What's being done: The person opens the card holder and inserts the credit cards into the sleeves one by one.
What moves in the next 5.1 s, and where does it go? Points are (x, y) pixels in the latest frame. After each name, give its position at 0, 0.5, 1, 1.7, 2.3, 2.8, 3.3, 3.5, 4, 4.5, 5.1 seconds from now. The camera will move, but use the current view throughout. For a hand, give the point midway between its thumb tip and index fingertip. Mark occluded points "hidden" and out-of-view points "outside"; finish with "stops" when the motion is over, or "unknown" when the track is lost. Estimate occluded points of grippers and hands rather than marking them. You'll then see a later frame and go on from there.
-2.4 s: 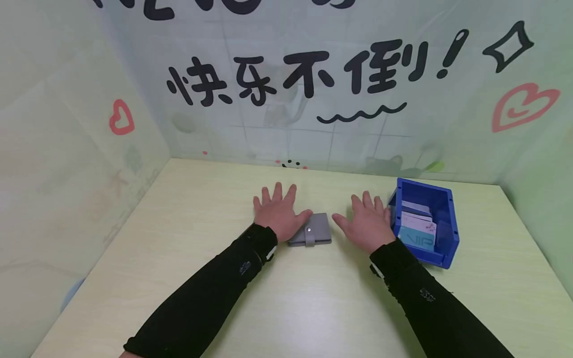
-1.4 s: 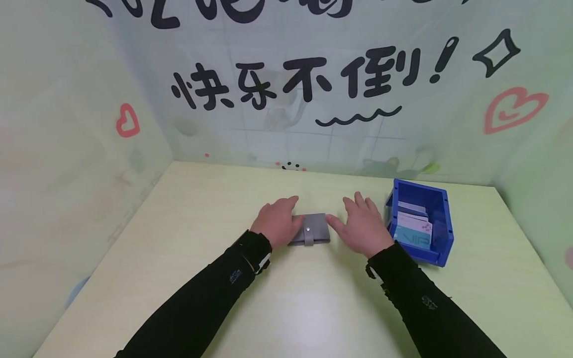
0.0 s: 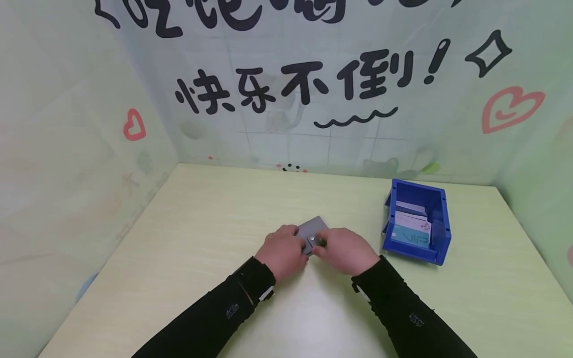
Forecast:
gray card holder: (311, 234) (319, 250) (320, 254) stops
left hand: (299, 251) (312, 261) (311, 260) (316, 260) stops
right hand: (312, 247) (319, 253) (323, 251) (322, 251) (322, 251) (321, 251) (323, 250) (323, 250) (323, 251) (324, 252) (328, 252)

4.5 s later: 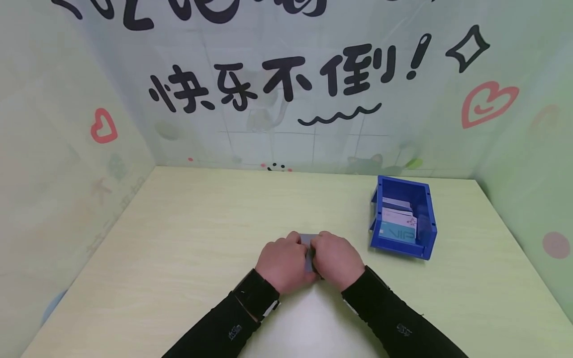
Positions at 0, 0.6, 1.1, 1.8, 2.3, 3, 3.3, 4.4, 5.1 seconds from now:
gray card holder: (308, 255) (311, 255) (315, 256) (320, 259) (318, 261) (307, 257) stops
left hand: (306, 263) (306, 264) (309, 263) (317, 266) (312, 246) (288, 231) (285, 232) (283, 250) (282, 251)
right hand: (312, 253) (316, 252) (328, 257) (330, 262) (324, 262) (317, 260) (318, 260) (332, 252) (378, 221)

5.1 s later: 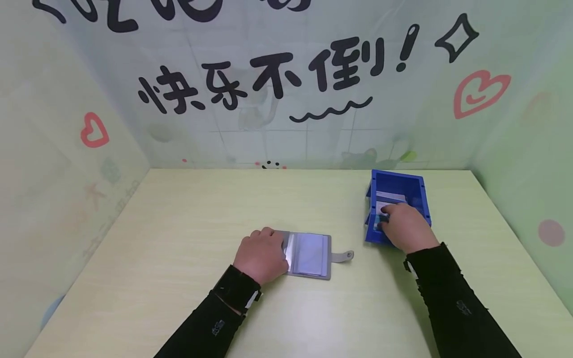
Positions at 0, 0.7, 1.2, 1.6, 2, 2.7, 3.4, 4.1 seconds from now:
teal credit card: (381, 221) (384, 222) (384, 221) (384, 221) (384, 221) (385, 223) (390, 215) (349, 221)
left hand: (277, 249) (278, 248) (277, 249) (277, 249) (277, 249) (278, 248) (278, 246) (291, 226)
right hand: (373, 216) (372, 220) (373, 220) (374, 220) (374, 218) (376, 216) (382, 194) (352, 202)

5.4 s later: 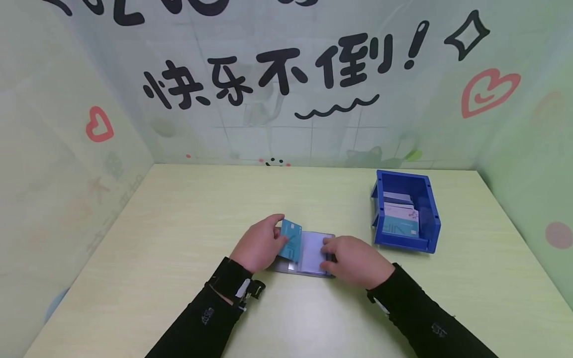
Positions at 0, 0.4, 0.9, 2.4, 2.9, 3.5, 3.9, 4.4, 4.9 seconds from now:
teal credit card: (289, 241) (289, 245) (293, 247) (304, 251) (309, 252) (311, 254) stops
left hand: (283, 224) (284, 229) (286, 232) (293, 237) (295, 239) (296, 241) (297, 242) stops
right hand: (315, 256) (316, 257) (316, 257) (318, 252) (319, 250) (319, 247) stops

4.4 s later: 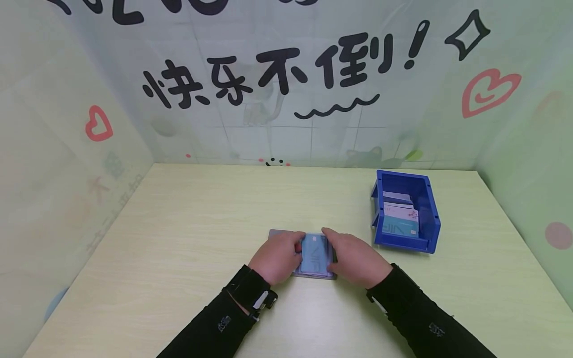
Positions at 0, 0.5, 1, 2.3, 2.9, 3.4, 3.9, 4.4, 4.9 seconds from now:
teal credit card: (313, 254) (314, 255) (314, 255) (310, 248) (302, 243) (296, 246) (293, 248) (293, 249) (297, 252)
left hand: (300, 242) (300, 243) (304, 249) (311, 247) (302, 239) (287, 234) (284, 232) (283, 235) (285, 243)

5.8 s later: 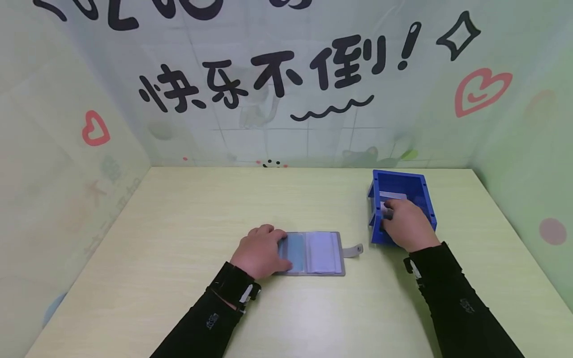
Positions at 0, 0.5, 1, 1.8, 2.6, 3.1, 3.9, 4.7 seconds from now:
teal credit card: (390, 222) (387, 220) (388, 220) (388, 221) (389, 220) (388, 222) (365, 215) (318, 249)
right hand: (377, 210) (376, 218) (378, 219) (378, 218) (377, 218) (378, 217) (364, 198) (316, 235)

